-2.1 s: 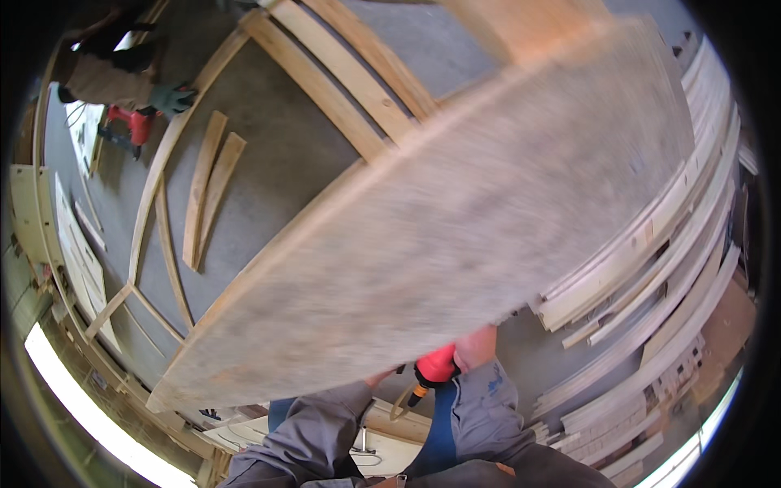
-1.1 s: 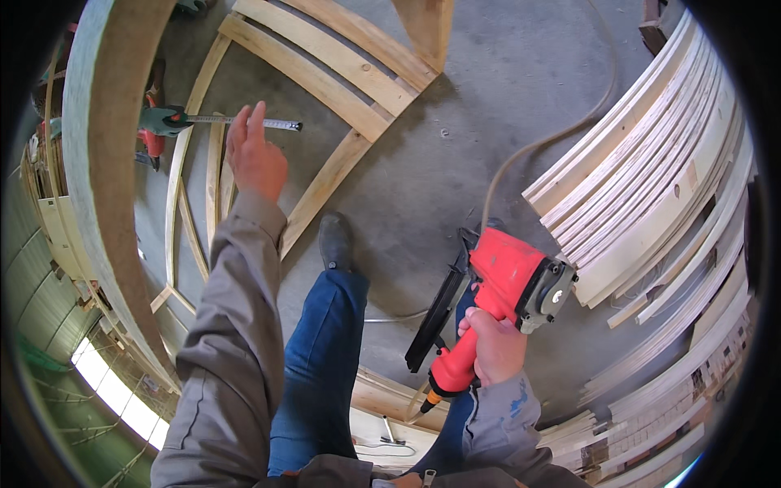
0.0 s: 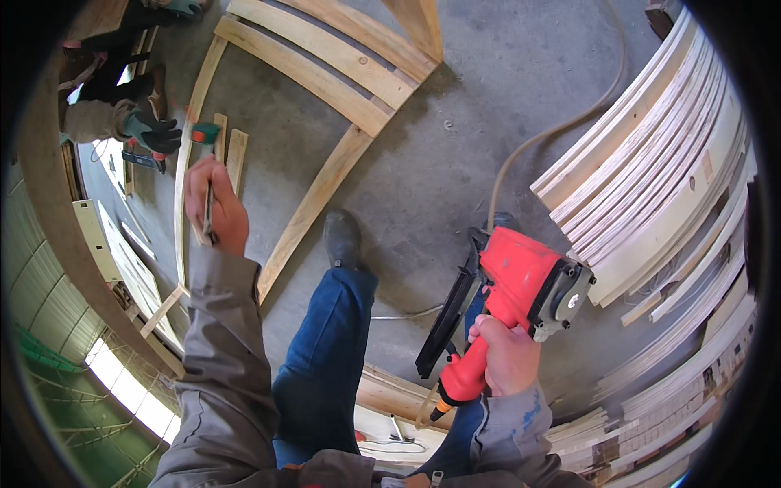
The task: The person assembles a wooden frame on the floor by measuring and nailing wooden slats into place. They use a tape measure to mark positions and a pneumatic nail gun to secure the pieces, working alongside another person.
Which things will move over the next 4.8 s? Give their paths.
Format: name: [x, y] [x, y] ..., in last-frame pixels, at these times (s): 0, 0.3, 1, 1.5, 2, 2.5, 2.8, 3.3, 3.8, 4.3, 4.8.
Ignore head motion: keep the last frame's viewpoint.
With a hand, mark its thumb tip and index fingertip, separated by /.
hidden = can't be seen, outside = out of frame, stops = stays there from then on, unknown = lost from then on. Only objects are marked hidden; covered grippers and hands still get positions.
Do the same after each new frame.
red pneumatic nail gun: [506, 296] [512, 292] [519, 301] [494, 293] [472, 275] [467, 267] [473, 264] [481, 243] [488, 258] [495, 259] [495, 260]
teal and orange tape measure: [205, 134] [368, 198] [417, 217] [387, 280] [378, 351] [364, 346] [363, 344] [340, 218] [347, 166] [353, 164] [348, 157]
left hand: [218, 167]/[219, 165] [311, 199]/[320, 204] [416, 200]/[414, 198] [411, 241]/[408, 259] [426, 315]/[421, 333] [415, 313]/[413, 331] [408, 315]/[409, 328] [355, 185]/[358, 194] [363, 138]/[365, 149] [366, 136]/[369, 144] [361, 129]/[363, 135]
right hand: [484, 319]/[489, 302] [485, 320]/[490, 299] [491, 330]/[497, 317] [471, 313]/[479, 297] [456, 285]/[459, 276] [436, 295]/[442, 278] [437, 290]/[444, 275] [452, 265]/[462, 248] [458, 282]/[468, 261] [469, 282]/[476, 261] [470, 283]/[474, 268]

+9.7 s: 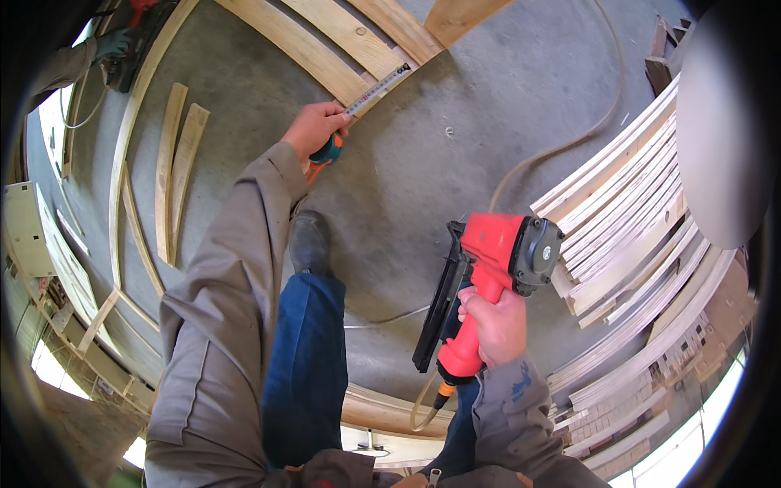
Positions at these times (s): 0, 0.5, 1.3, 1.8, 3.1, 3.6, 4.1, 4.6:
red pneumatic nail gun: [491, 272] [471, 230] [379, 129] [380, 134] [420, 149] [557, 281] [610, 333] [703, 400]
teal and orange tape measure: [326, 149] [322, 210] [365, 356] [339, 375] [370, 346] [363, 381] [326, 471] [306, 479]
left hand: [349, 117]/[349, 126] [326, 165]/[332, 174] [357, 330]/[367, 331] [332, 327]/[346, 330] [361, 316]/[372, 318] [358, 340]/[368, 344] [333, 440]/[337, 436] [287, 457]/[293, 449]
right hand: [470, 296]/[468, 284] [447, 246]/[448, 240] [369, 144]/[374, 147] [362, 139]/[375, 133] [404, 154]/[414, 153] [533, 287]/[537, 281] [596, 332]/[581, 331] [714, 393]/[703, 374]

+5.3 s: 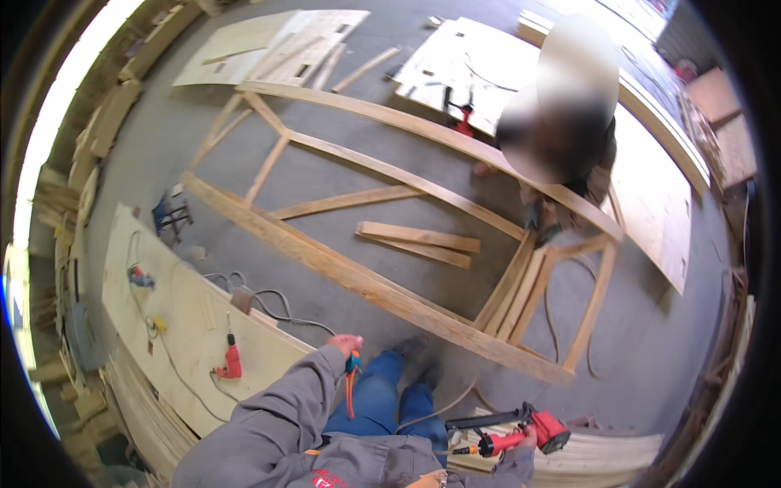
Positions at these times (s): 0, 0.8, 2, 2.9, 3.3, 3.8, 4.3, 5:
red pneumatic nail gun: [525, 432] [597, 449] [517, 458] [507, 460] [515, 446] [520, 427] [503, 419] [527, 469]
teal and orange tape measure: [353, 362] [338, 356] [327, 342] [324, 367] [307, 406] [326, 414] [317, 404] hidden
left hand: [361, 337]/[360, 341] [357, 337]/[355, 338] [349, 326]/[343, 329] [346, 349]/[342, 351] [321, 389]/[320, 389] [332, 396]/[332, 399] [338, 384]/[337, 377] [379, 363]/[382, 355]
right hand: [532, 426]/[526, 427] [599, 445]/[595, 444] [511, 454]/[504, 458] [499, 458]/[498, 460] [507, 449]/[510, 449] [510, 438]/[517, 435] [493, 424]/[499, 424] [529, 464]/[522, 464]

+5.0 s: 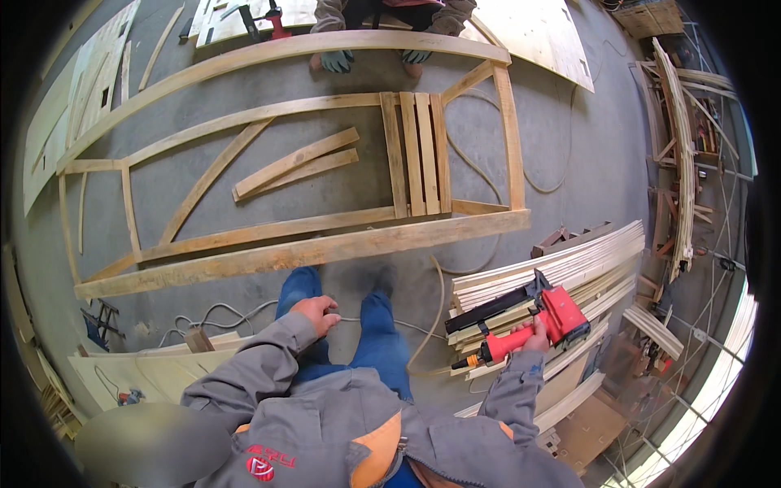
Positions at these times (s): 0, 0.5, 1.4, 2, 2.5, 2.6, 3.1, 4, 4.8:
red pneumatic nail gun: [539, 322] [462, 313] [433, 321] [439, 316] [439, 320] [439, 321] [436, 320] [435, 318] [435, 325]
left hand: [335, 318]/[333, 306] [317, 313]/[314, 302] [374, 301]/[378, 293] [385, 309]/[392, 300] [385, 314]/[392, 305] [384, 315]/[391, 306] [385, 323]/[392, 314] [388, 323]/[395, 314] [403, 328]/[410, 320]
right hand: [538, 317]/[532, 320] [457, 314]/[456, 314] [429, 322]/[429, 320] [433, 321]/[433, 318] [432, 323]/[432, 320] stops

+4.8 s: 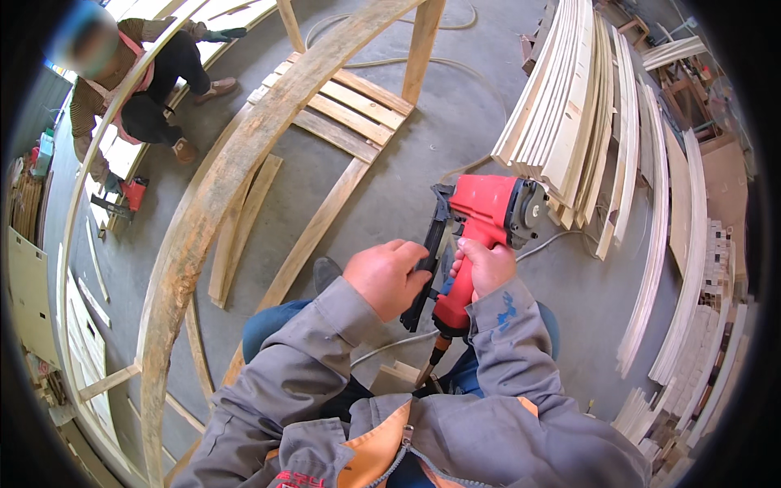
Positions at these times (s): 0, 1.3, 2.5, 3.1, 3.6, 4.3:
red pneumatic nail gun: [478, 229] [430, 220] [423, 224] stops
teal and orange tape measure: hidden hidden hidden [360, 257] [375, 256] [396, 254]
left hand: [423, 277]/[422, 256] [400, 284]/[397, 265] [403, 279]/[397, 256] [353, 215]/[352, 209] [414, 269]/[394, 209] [398, 269]/[394, 209]
right hand: [463, 240]/[464, 238] [429, 225]/[428, 228] [436, 229]/[436, 233] [361, 257]/[351, 242] [392, 244]/[392, 217] [404, 240]/[398, 223]

